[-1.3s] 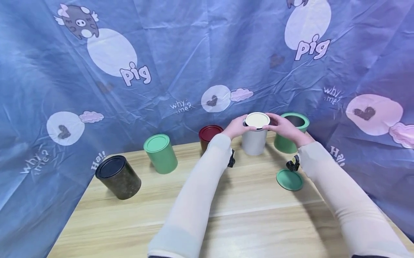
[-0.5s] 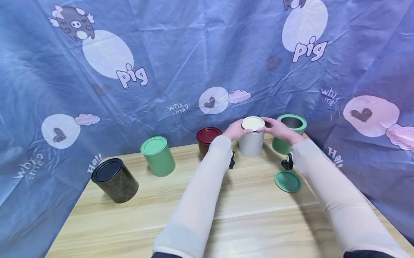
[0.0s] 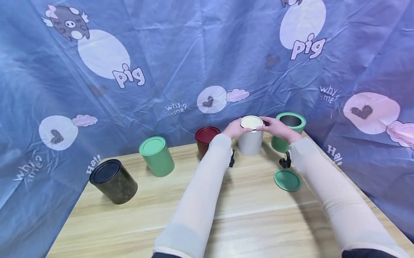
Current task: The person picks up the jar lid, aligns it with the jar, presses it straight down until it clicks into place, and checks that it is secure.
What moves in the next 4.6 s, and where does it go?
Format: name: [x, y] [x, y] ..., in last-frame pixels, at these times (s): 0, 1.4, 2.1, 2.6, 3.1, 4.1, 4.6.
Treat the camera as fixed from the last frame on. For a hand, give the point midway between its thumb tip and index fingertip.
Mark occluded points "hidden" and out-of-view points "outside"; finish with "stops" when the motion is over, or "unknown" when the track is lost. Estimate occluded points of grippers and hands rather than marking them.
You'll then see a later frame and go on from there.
left hand: [254, 125] [250, 122] [251, 126] [251, 125] [250, 125] [256, 128] [263, 138]
right hand: [262, 122] [262, 122] [264, 126] [263, 126] [263, 126] [270, 125] [281, 138]

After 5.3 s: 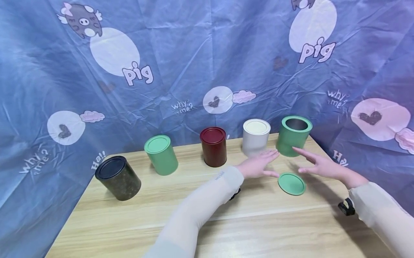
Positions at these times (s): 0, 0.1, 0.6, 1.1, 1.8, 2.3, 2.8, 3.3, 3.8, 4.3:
green jar lid: [292, 184] [292, 184] [292, 184] [292, 184] [292, 184] [291, 183] [292, 183] [291, 182] [292, 177] [295, 169]
left hand: [285, 165] [287, 168] [289, 180] stops
right hand: [302, 160] [304, 163] [307, 175] [304, 184] [304, 185] [303, 185] [303, 186] [305, 184] [305, 180] [310, 171]

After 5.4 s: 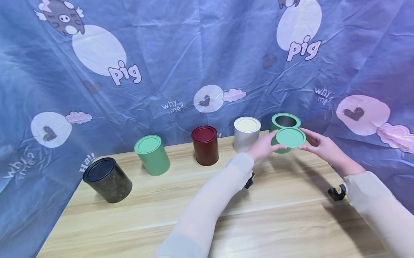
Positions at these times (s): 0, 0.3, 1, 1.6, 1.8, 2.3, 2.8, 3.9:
green jar lid: [290, 137] [291, 129] [292, 120] [290, 117] [286, 119] stops
left hand: [290, 137] [290, 130] [292, 119] [288, 117] [286, 119] stops
right hand: [306, 137] [307, 130] [307, 120] [304, 118] [300, 118] [298, 121] stops

